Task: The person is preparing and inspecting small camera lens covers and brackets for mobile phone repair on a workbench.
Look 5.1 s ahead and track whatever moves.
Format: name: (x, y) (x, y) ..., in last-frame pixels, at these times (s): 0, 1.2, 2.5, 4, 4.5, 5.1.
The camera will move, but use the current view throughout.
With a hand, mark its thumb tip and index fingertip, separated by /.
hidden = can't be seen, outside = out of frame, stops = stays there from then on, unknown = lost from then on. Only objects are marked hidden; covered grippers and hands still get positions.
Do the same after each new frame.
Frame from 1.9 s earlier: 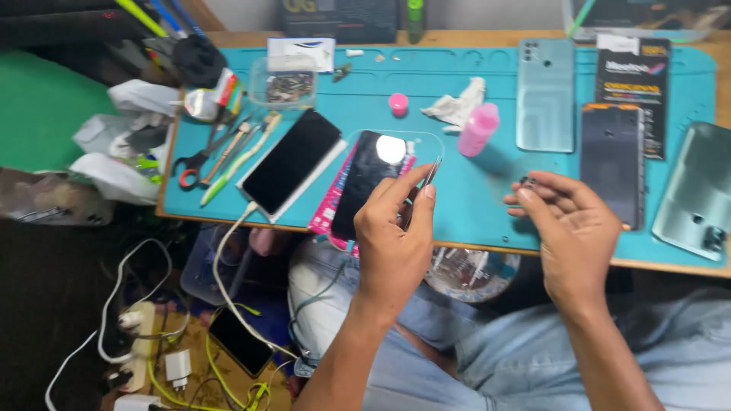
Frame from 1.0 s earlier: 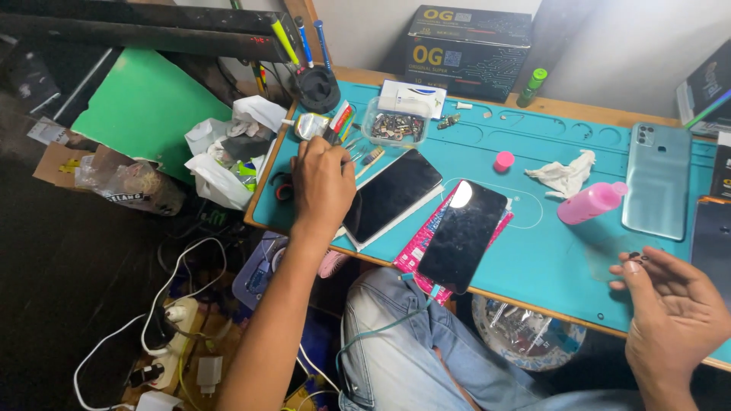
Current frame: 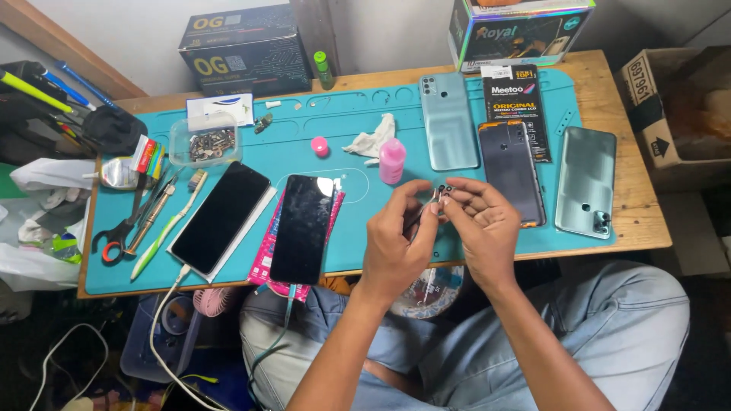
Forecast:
small black camera lens cover: (444, 191) (446, 191) (442, 199) hidden hidden (466, 199)
clear plastic tub of small parts: (207, 143) (207, 143) (207, 143) (222, 145) (195, 141) (242, 165)
metal tweezers: (425, 211) (421, 207) (411, 202) hidden hidden (161, 219)
left hand: (432, 207)/(432, 192) (436, 206)/(441, 190) (429, 197)/(430, 201) (205, 146)/(202, 147) (171, 145)/(174, 139) (238, 196)/(222, 155)

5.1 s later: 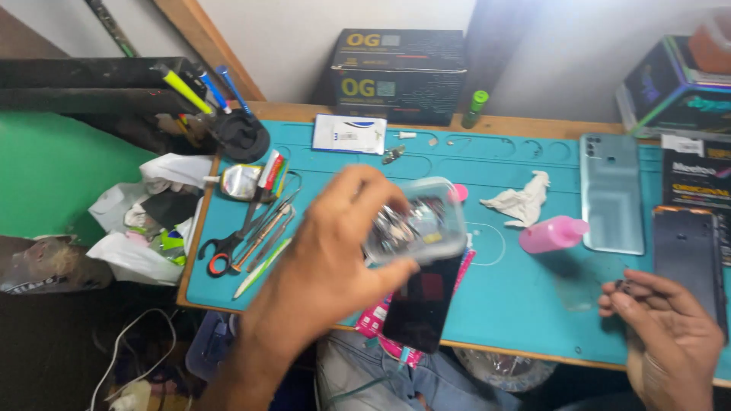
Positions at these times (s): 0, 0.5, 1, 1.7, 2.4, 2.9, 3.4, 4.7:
clear plastic tub of small parts: (416, 224) (555, 321) (544, 320) (555, 321) (555, 321) (560, 325) (375, 180) (402, 188)
small thin metal blade: hidden hidden hidden hidden (545, 319) (560, 283) hidden (612, 316)
left hand: (404, 259)/(403, 212) (573, 390)/(534, 315) (496, 303)/(512, 303) (528, 319)/(517, 329) (551, 320)/(568, 324) (548, 373)/(580, 297) (364, 209)/(378, 128) (612, 321)/(600, 311)

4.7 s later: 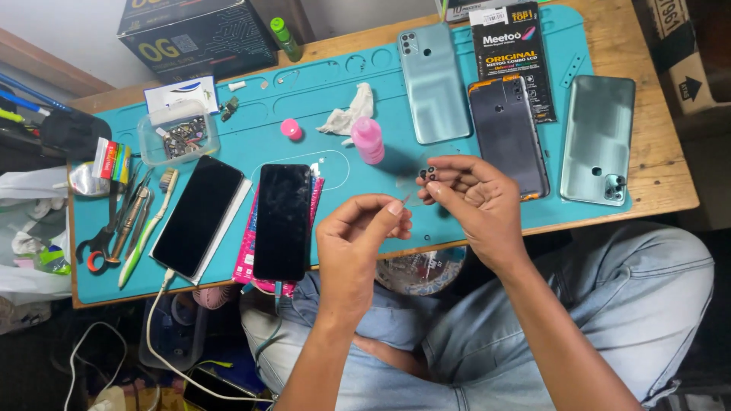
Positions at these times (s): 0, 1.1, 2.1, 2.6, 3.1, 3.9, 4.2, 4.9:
small thin metal blade: (404, 201) (416, 190) (414, 191) (416, 191) (414, 193) (413, 186) (413, 184) (397, 187)
left hand: (401, 205)/(398, 200) (411, 199)/(412, 191) (411, 198)/(412, 191) (409, 200)/(411, 193) (409, 200)/(411, 192) (394, 189)/(403, 181) (409, 181)/(411, 183) (391, 188)/(400, 178)
right hand: (429, 185)/(434, 160) (422, 187)/(428, 158) (419, 190)/(428, 162) (419, 192)/(427, 162) (420, 190)/(426, 163) (422, 186)/(426, 161) (420, 193)/(424, 159) (419, 194)/(421, 178)

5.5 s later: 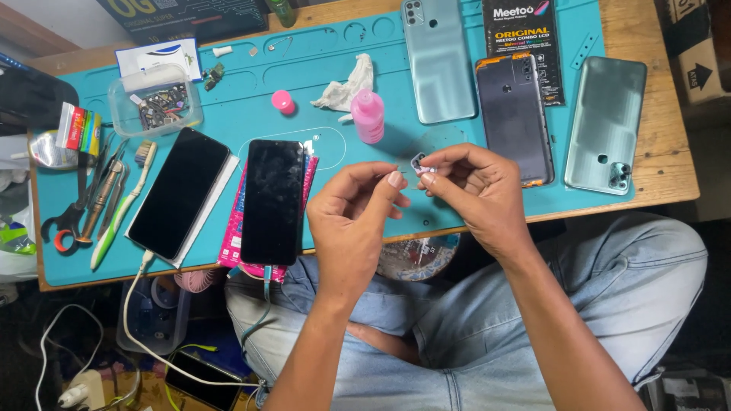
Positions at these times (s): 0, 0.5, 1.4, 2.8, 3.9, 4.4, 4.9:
small thin metal blade: (400, 169) (408, 167) stops
left hand: (400, 179)/(398, 169) (404, 176)/(406, 165) stops
right hand: (422, 177)/(425, 161) (426, 173)/(437, 156) (428, 151)/(422, 159) stops

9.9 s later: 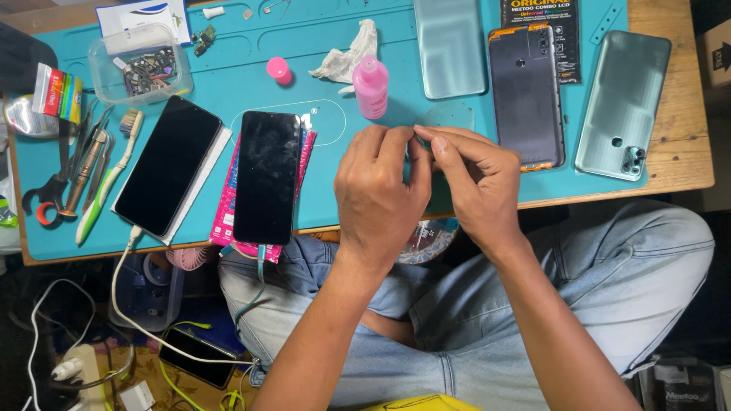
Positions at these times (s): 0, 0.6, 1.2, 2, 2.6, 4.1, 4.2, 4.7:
small thin metal blade: hidden hidden (389, 155) (410, 138) (413, 143) stops
left hand: (408, 143)/(410, 140) (413, 150)/(415, 156) (388, 155)/(396, 151) (396, 143)/(404, 133) (400, 149)/(408, 138) stops

